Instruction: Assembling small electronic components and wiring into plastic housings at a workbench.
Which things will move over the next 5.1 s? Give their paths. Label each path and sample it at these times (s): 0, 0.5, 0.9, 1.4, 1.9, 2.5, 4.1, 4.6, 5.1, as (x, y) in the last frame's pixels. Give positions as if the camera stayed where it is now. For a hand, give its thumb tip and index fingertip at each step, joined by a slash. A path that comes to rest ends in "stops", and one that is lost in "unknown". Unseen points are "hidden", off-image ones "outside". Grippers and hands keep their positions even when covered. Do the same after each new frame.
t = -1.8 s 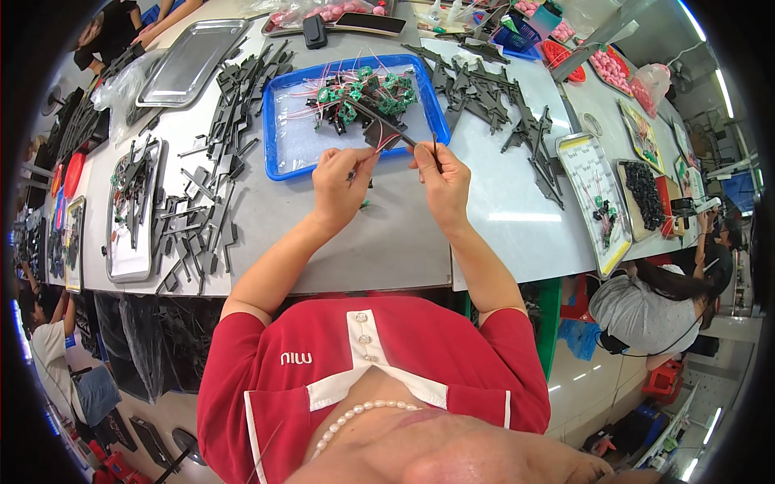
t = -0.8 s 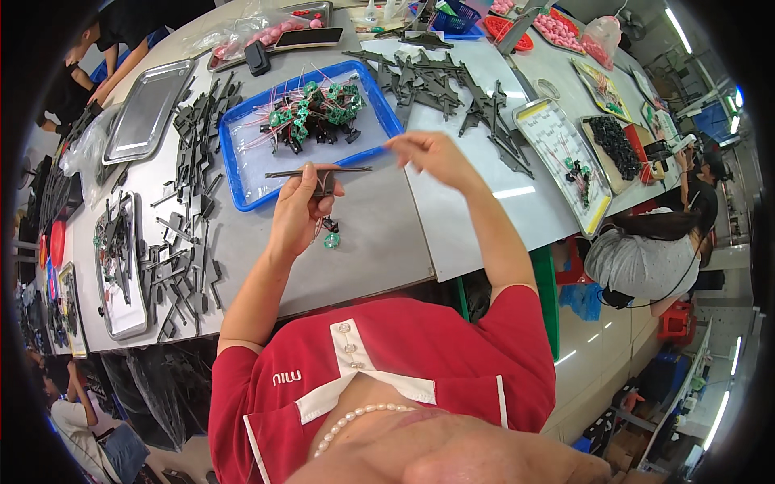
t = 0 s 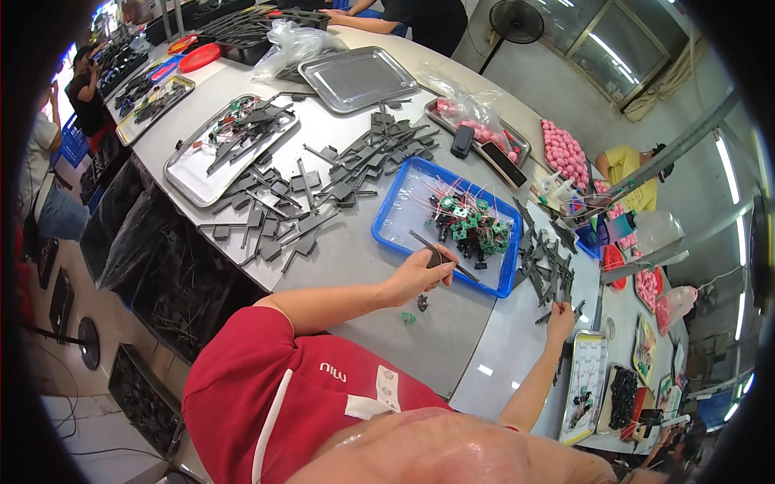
dark gray plastic housing cover: (553, 307) (536, 282) (536, 278) (530, 282) (526, 282) (520, 283) stops
right hand: (555, 303)/(559, 304) (537, 299)/(536, 298) (534, 299)/(535, 297) (529, 300)/(529, 299) (528, 302)/(527, 301) (525, 303)/(525, 302) (519, 306)/(522, 300) stops

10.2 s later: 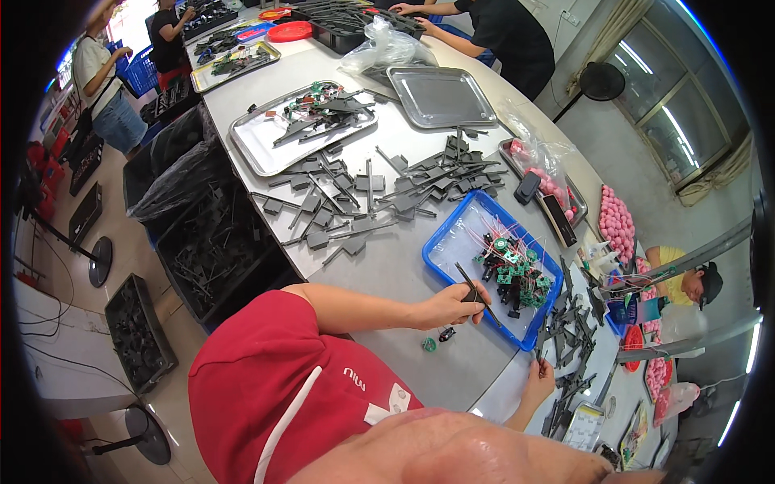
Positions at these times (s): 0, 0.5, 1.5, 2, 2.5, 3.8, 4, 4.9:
dark gray plastic housing with long rail: (473, 294) (474, 296) (475, 300) (474, 307) (472, 309) stops
dark gray plastic housing cover: (540, 344) (540, 341) (500, 332) (477, 322) (475, 321) (471, 322) stops
small green circuit board with wires and black switch: (430, 344) (433, 342) (439, 339) (439, 341) (439, 342) (441, 343) (443, 341) (452, 342)
thin dark hand tool: hidden hidden (532, 372) (508, 366) (503, 366) (501, 368) (500, 368) (505, 364)
right hand: (536, 362)/(539, 359) (535, 362)/(539, 359) (521, 350)/(531, 345) (499, 345)/(507, 339) (494, 345)/(503, 339) (490, 345)/(502, 341) (487, 345)/(502, 342) (498, 346)/(511, 341)

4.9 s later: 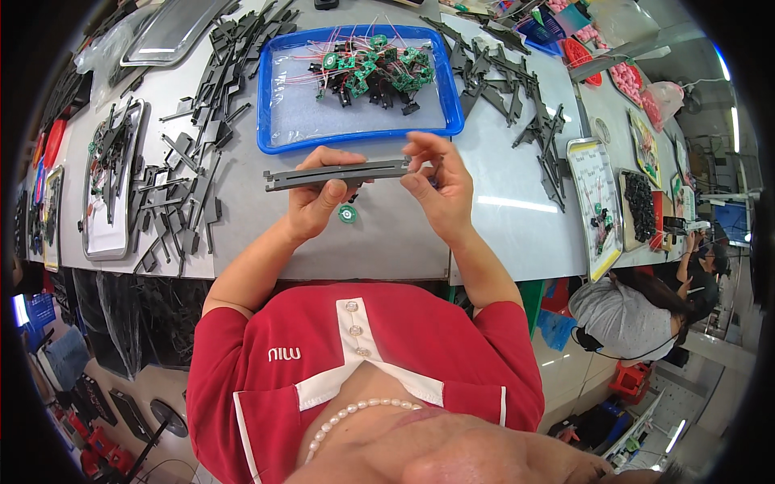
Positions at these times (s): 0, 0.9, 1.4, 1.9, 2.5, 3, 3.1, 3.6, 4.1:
dark gray plastic housing with long rail: (339, 168) (345, 182) (369, 178) (385, 146) (365, 142) (345, 158) (358, 162) (351, 147) (348, 147)
dark gray plastic housing cover: (341, 179) (348, 190) (368, 183) (389, 158) (363, 143) (344, 161) (356, 165) (349, 150) (346, 150)
small green circuit board with wires and black switch: (348, 213) hidden hidden (351, 221) (347, 220) (332, 220) stops
thin dark hand tool: (432, 180) (387, 150) (361, 134) (408, 181) (404, 191) (395, 177) (398, 176) (411, 169) (410, 171)
left hand: (339, 186)/(356, 159) (368, 197)/(376, 179) (387, 194)/(388, 172) (375, 171)/(368, 163) (364, 163)/(359, 153) (328, 138)/(337, 129) (343, 140)/(348, 134) (321, 127)/(330, 117) (320, 126)/(328, 120)
right hand: (405, 168)/(417, 150) (352, 207)/(348, 157) (336, 164)/(349, 157) (378, 150)/(375, 151) (374, 161)/(375, 154) (369, 177)/(374, 165) (372, 176)/(379, 168) (381, 165)/(385, 153) (380, 169)/(382, 154)

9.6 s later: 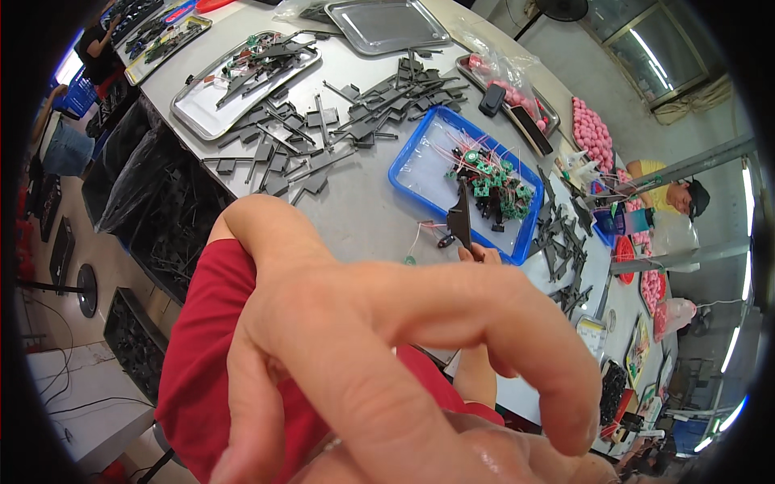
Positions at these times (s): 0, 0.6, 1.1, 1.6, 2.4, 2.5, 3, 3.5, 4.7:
dark gray plastic housing with long rail: (461, 221) (457, 222) (461, 222) (419, 190) (285, 39) (287, 43) hidden hidden hidden
dark gray plastic housing cover: (459, 221) (454, 222) (458, 222) (415, 191) (284, 40) (286, 43) hidden hidden hidden
small green circuit board with wires and black switch: (411, 259) (408, 265) (408, 269) (313, 160) (234, 69) (233, 70) hidden hidden hidden
thin dark hand tool: hidden hidden (479, 268) (454, 282) (487, 259) (488, 258) hidden hidden (490, 264)
left hand: outside outside (439, 256)/(444, 257) (424, 209)/(427, 189) (287, 40)/(271, 34) (288, 50)/(273, 39) (282, 332)/(323, 354) (464, 446)/(478, 474) (326, 214)/(342, 209)
right hand: (462, 248)/(471, 245) (459, 251)/(467, 248) (462, 252)/(470, 248) (433, 271)/(447, 250) (478, 244)/(478, 237) (479, 244)/(480, 237) (478, 244)/(478, 238) (481, 245)/(481, 238) (491, 245)/(486, 233)

